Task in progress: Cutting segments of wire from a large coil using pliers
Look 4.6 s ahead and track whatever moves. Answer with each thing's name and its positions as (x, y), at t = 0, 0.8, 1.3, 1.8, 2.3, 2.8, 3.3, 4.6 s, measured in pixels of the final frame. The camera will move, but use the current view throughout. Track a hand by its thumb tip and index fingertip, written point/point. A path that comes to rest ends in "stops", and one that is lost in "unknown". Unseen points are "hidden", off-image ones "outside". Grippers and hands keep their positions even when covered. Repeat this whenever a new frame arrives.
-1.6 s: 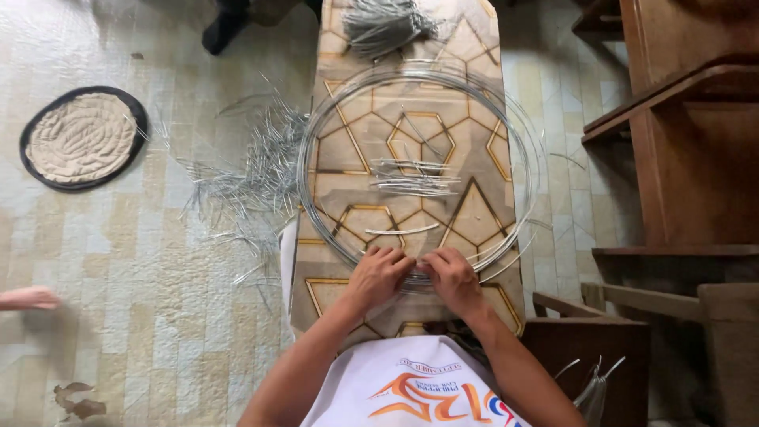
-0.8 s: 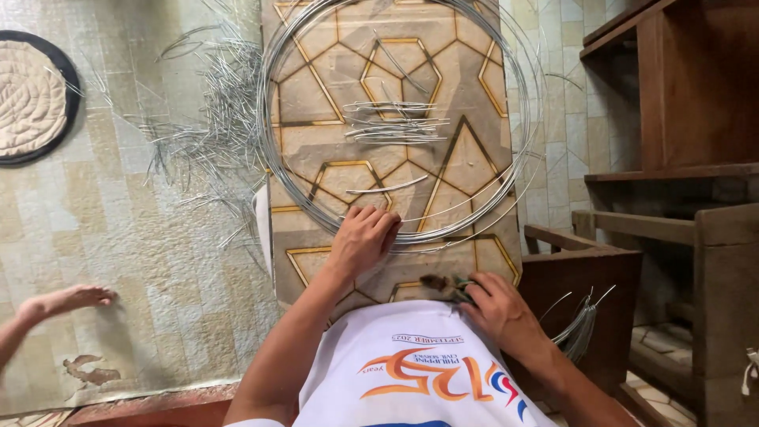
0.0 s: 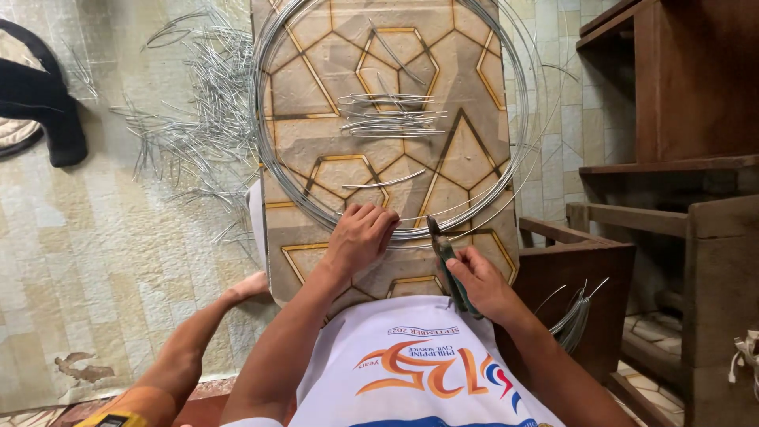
large coil of silver wire: (389, 109) (396, 110) (391, 111) (392, 112) (395, 114) (401, 119) (402, 128) (405, 144)
green-handled cutting pliers: (448, 261) (449, 259) (447, 259) (445, 252) (442, 252) (442, 254) (457, 268) (448, 321)
left hand: (396, 222)/(395, 219) (398, 225)/(397, 221) (395, 226)/(397, 220) (395, 228)/(397, 224) (393, 229)/(396, 224) (397, 232)/(397, 230) (398, 231)/(396, 229) (398, 255)/(393, 258)
right hand: (448, 262)/(449, 270) (445, 259)/(450, 261) (447, 260)/(449, 261) (431, 259)/(441, 254) (427, 261)/(438, 265) (428, 261)/(443, 267) (448, 279)/(457, 284) (435, 247)/(441, 245)

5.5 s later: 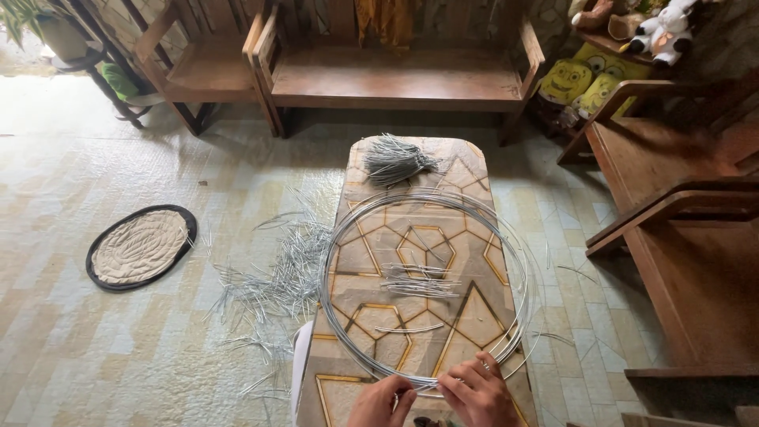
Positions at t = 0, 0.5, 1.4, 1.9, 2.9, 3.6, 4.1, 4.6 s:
large coil of silver wire: (427, 291) (432, 283) (424, 284) (424, 284) (420, 283) (421, 288) (443, 297) (424, 290)
short curved wire pieces: (409, 330) (409, 330) (420, 330) (405, 321) (413, 368) (392, 360) (355, 345) (340, 326)
left hand: (413, 393)/(412, 391) (430, 389)/(430, 398) (419, 340)/(421, 334) (407, 327)/(411, 313) (418, 368)/(422, 367) (388, 356)/(391, 354) (349, 341)/(352, 338) (337, 326)/(340, 322)
right hand: (437, 383)/(441, 381) (445, 371)/(444, 363) (429, 379)/(433, 372) (427, 377)/(434, 370) (429, 365)/(435, 357) (520, 296)/(520, 297) (536, 360)/(530, 371) (518, 387)/(520, 386)

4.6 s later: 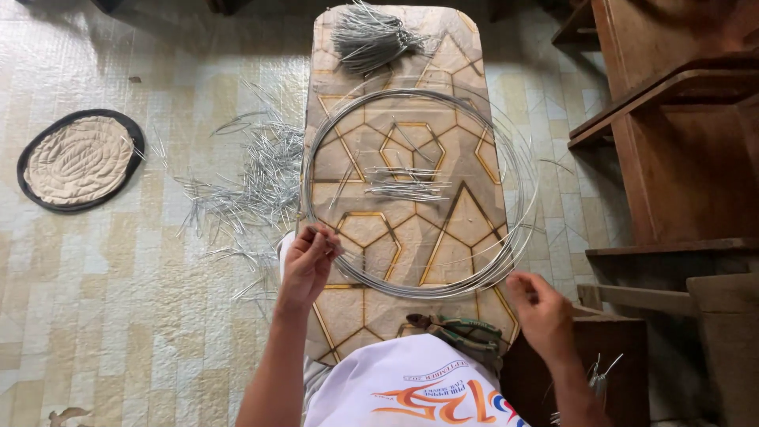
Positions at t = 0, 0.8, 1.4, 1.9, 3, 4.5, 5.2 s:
short curved wire pieces: (325, 237) (370, 244) (381, 252) (382, 254) (381, 252) (371, 268) (384, 281)
left hand: (322, 237)/(324, 233) (372, 249)/(379, 243) (384, 259)/(392, 251) (387, 263)/(395, 256) (386, 259)/(393, 257) (397, 280)/(395, 281) (400, 286)/(403, 287)
right hand: (510, 283)/(510, 280) (427, 286)/(437, 282) (425, 288)/(437, 278) (423, 289)/(436, 279) (418, 292)/(420, 283) (425, 286)/(416, 282) (425, 291)/(417, 290)

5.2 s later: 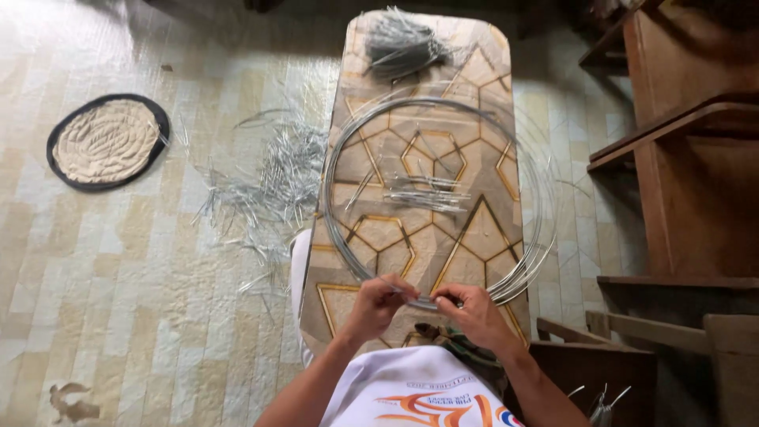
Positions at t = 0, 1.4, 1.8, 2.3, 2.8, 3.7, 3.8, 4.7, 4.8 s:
short curved wire pieces: (397, 288) (367, 255) (372, 262) (383, 263) stops
left hand: (414, 295)/(417, 296) (373, 260)/(382, 259) (375, 273)/(380, 268) (419, 309)/(426, 297) (425, 303)/(427, 299) (422, 303)/(416, 304) (424, 307)/(416, 304) (437, 304)/(434, 307) (442, 301)/(438, 304)
right hand: (438, 302)/(430, 300) (432, 313)/(431, 320) (435, 308)/(430, 313) (426, 301)/(422, 307) (429, 303)/(428, 309) (426, 302)/(431, 313) (426, 302)/(434, 313) (450, 293)/(453, 282) (466, 298)/(470, 323)

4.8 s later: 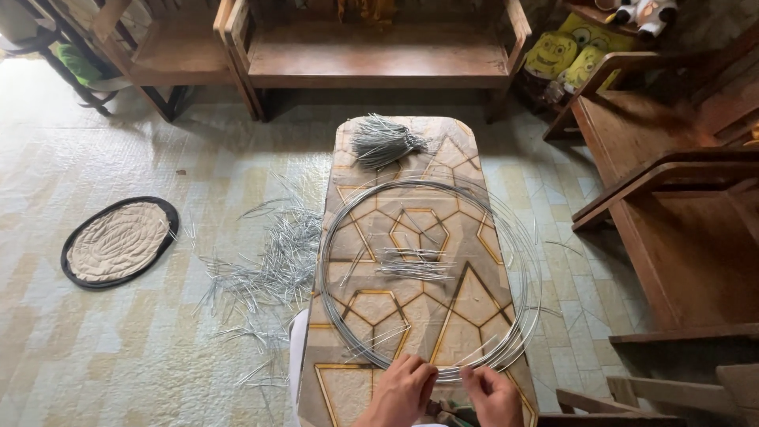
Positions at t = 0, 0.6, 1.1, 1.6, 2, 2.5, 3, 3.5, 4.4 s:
large coil of silver wire: (425, 279) (425, 280) (425, 280) (424, 276) (426, 275) (426, 269) (427, 270) (443, 272) (436, 272)
left hand: (439, 373)/(435, 377) (447, 388)/(433, 392) (441, 390)/(431, 394) (438, 384)/(440, 375) (473, 377)/(467, 387) (479, 383)/(466, 389) (478, 381)/(472, 386) (443, 386)/(449, 383) (404, 386)/(396, 383)
right hand: (463, 368)/(472, 396) (447, 375)/(462, 372) (447, 379)/(459, 377) (448, 380)/(455, 379) (462, 384)/(459, 385) (454, 396)/(462, 390) (449, 403)/(456, 390) (452, 390)/(444, 361) (426, 378)/(433, 380)

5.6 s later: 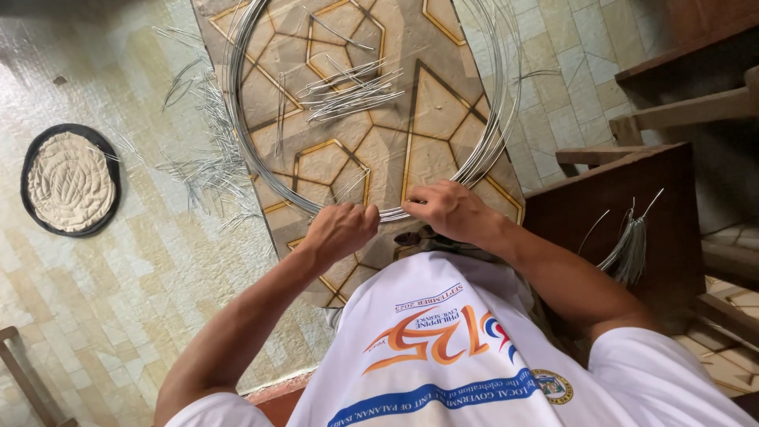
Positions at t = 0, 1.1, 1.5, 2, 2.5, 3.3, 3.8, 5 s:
green-handled cutting pliers: (436, 243) (467, 240) (471, 230) (466, 226) (473, 231) (472, 228) (462, 233) (450, 241)
left hand: (374, 224)/(363, 224) (393, 218)/(389, 221) (390, 216)/(387, 220) (392, 219)/(390, 221) (396, 224)/(395, 223) (395, 227)/(394, 228) (381, 223)/(378, 224) (296, 97)/(282, 76)
right hand: (410, 208)/(409, 209) (482, 249)/(485, 252) (487, 238)/(488, 248) (481, 237)/(484, 248) (472, 256)/(477, 229) (471, 246)/(484, 248) (464, 257)/(470, 235) (460, 250)/(463, 216)

